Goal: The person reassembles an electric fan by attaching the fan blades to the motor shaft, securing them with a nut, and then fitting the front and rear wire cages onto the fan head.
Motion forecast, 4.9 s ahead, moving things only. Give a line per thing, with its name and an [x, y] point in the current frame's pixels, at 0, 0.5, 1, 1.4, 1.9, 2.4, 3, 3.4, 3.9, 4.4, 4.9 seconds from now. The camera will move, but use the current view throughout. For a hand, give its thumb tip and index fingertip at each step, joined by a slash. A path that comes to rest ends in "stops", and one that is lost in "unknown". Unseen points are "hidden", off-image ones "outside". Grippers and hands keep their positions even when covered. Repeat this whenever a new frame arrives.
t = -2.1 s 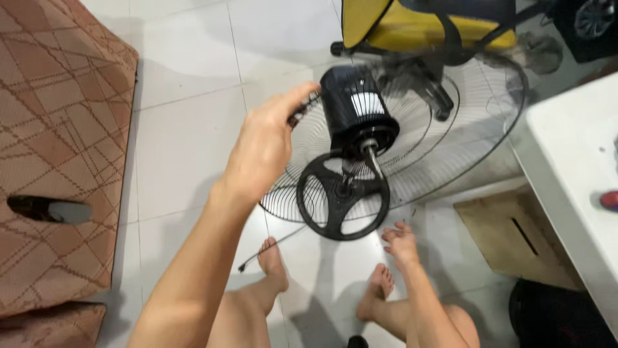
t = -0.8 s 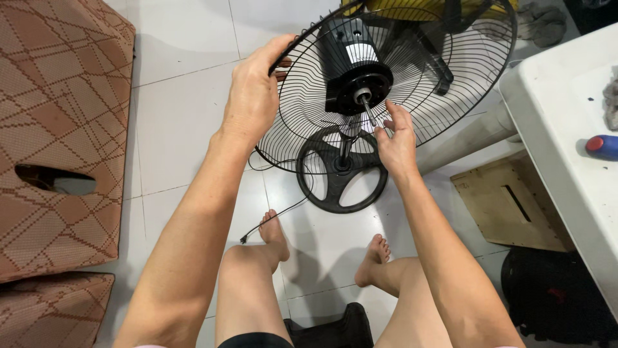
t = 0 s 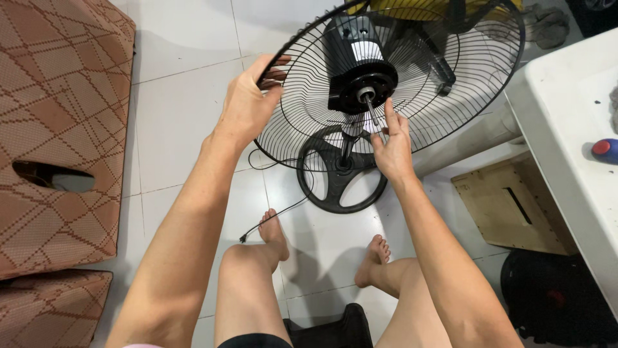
black wire rear fan cage: [384, 85] [381, 87] [384, 88] [397, 92] [402, 92] [392, 92] [428, 104] stops
cream plastic locking nut: hidden hidden hidden hidden outside outside outside outside outside [617, 117] [598, 112]
left hand: [280, 88]/[285, 58] [324, 78]/outside [285, 55]/[316, 19] [283, 47]/[309, 19] [281, 55]/[306, 22] [271, 66]/[293, 36] [297, 76]/outside [539, 220]/outside [525, 195]/[601, 162] [446, 127]/[495, 79] [370, 48]/outside
right hand: [374, 137]/[389, 99] [372, 137]/[387, 100] [373, 140]/[397, 96] [477, 125]/[502, 88] outside outside outside outside outside outside outside/[608, 103]

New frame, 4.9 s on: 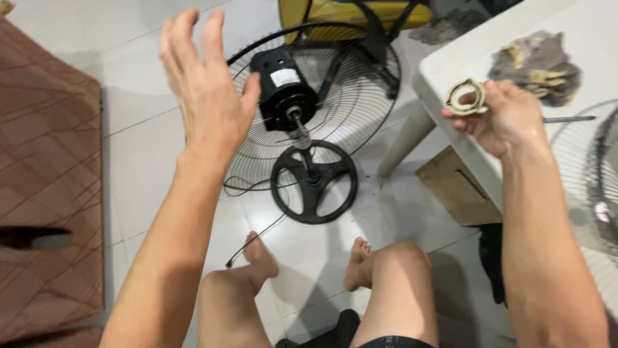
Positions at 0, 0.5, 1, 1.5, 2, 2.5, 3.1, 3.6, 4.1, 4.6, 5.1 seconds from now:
black wire rear fan cage: [301, 102] [298, 105] [285, 105] [280, 102] [279, 102] [279, 99] [272, 98] stops
cream plastic locking nut: [465, 98] [337, 155] [301, 131] [298, 115] [299, 115] [298, 113] [296, 113] [304, 112] [299, 113] [276, 113] [290, 110]
left hand: [249, 80]/[217, 23] [206, 83]/[225, 55] [214, 76]/[223, 60] [219, 77]/[227, 56] [219, 80]/[228, 58] [218, 78]/[224, 70] [220, 78]/[225, 64] [218, 74]/[222, 58] stops
right hand: [490, 81]/[473, 89] [345, 150]/[341, 138] [290, 139]/[306, 122] [286, 126]/[304, 108] [290, 129]/[305, 110] [285, 120]/[305, 113] [289, 123]/[301, 104] [284, 135]/[294, 140] [289, 128]/[301, 116] [274, 136]/[269, 124] [291, 122]/[299, 102]

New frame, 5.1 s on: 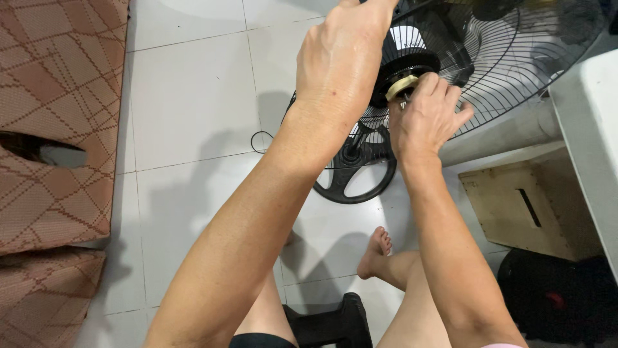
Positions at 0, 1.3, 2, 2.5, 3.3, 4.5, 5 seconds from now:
black wire rear fan cage: [423, 75] [431, 84] [433, 86] [427, 82] [432, 82] [430, 89] [424, 85]
left hand: [367, 26]/outside [357, 35]/[381, 1] [362, 30]/outside [360, 30]/[377, 5] [367, 33]/[378, 12] [359, 47]/[379, 20] [363, 41]/[378, 19]
right hand: [395, 102]/[421, 81] [387, 96]/[411, 105] [394, 90]/[407, 107] [381, 102]/[413, 99] [379, 116]/[421, 96] [407, 82]/[396, 106] [379, 112]/[417, 91]

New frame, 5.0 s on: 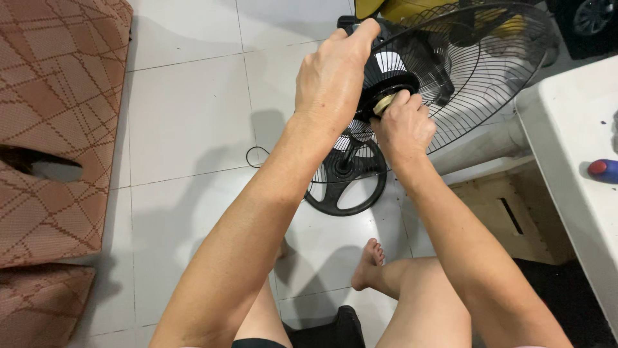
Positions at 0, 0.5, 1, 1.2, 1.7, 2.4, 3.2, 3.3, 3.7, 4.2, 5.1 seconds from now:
black wire rear fan cage: [408, 91] [405, 93] [407, 91] [411, 91] [408, 92] [406, 94] [410, 94] [410, 93] [409, 95] [407, 96] [420, 111]
left hand: [356, 53]/[367, 36] [360, 55]/[369, 39] [358, 60]/[370, 39] [358, 64]/[371, 40] [368, 58]/[378, 42] [368, 63]/[381, 42] [365, 73]/[382, 39] [362, 76]/[381, 40] [362, 75]/[380, 43] [356, 77]/[380, 39] [328, 67]/[347, 24]
right hand: [370, 120]/[403, 100] [371, 120]/[403, 102] [373, 116]/[402, 102] [378, 116]/[404, 102] [376, 116]/[405, 105] [373, 120]/[405, 104] [375, 118]/[405, 103] [375, 120]/[406, 104] [379, 123]/[406, 105] [379, 124]/[406, 105] [475, 159]/[494, 144]

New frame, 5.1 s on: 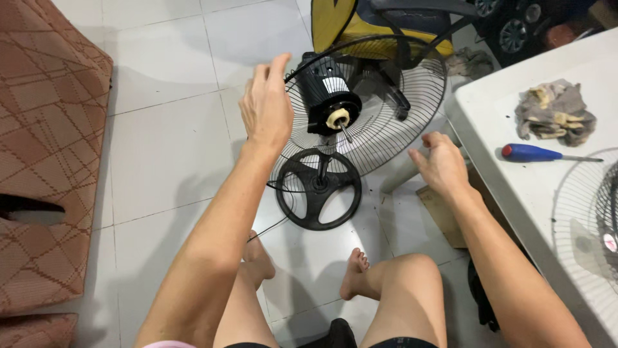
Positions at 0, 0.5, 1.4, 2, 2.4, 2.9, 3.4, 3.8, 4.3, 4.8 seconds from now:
black wire rear fan cage: [352, 114] [344, 111] [339, 112] stops
wire front fan cage with round centre badge: [608, 215] [608, 215] [608, 215] [608, 215] [608, 215] [608, 215] outside outside outside outside
left hand: [276, 85]/[285, 53] [317, 142]/[321, 145] [339, 110]/[339, 120] [348, 111]/[327, 125] [338, 120]/[338, 129] [374, 160]/[368, 163] [498, 221]/[492, 220] [551, 243]/[535, 239] [597, 263]/[550, 239] [576, 270]/[546, 239]
right hand: [410, 152]/[424, 139] [412, 111]/[438, 86] [378, 69]/[396, 33] [383, 78]/[405, 32] [422, 104]/[456, 49] [558, 197]/[605, 192] [568, 229]/[575, 214] [567, 225]/[577, 217] [592, 240]/outside [599, 234]/outside

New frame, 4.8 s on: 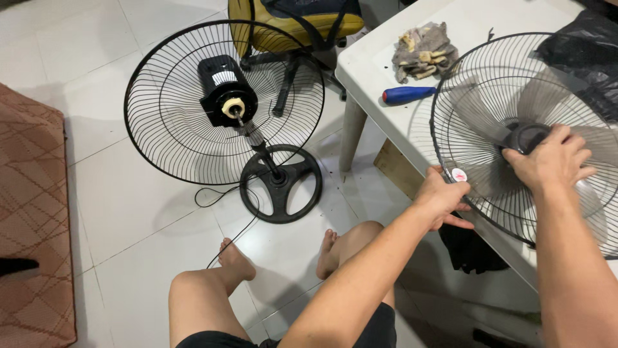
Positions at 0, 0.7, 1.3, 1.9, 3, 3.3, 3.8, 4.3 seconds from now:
translucent grey fan blade: [532, 141] [540, 142] [541, 143] [541, 143] [547, 143] [546, 139] [585, 83] [370, 126]
wire front fan cage with round centre badge: [529, 143] [533, 144] [532, 146] [532, 148] [530, 144] [526, 147] [529, 151] [510, 164]
left hand: [470, 190]/[449, 169] [462, 198]/[445, 176] [464, 197]/[443, 185] [464, 199]/[443, 191] [467, 199]/[441, 183] [465, 198]/[443, 191] [470, 196]/[442, 180] [324, 176]/[330, 143]
right hand: [507, 153]/[565, 130] [505, 152]/[559, 134] [509, 155]/[563, 138] [508, 154]/[563, 138] [514, 157]/[567, 141] [511, 152]/[560, 139] [546, 98]/[599, 73] [348, 158]/[383, 95]

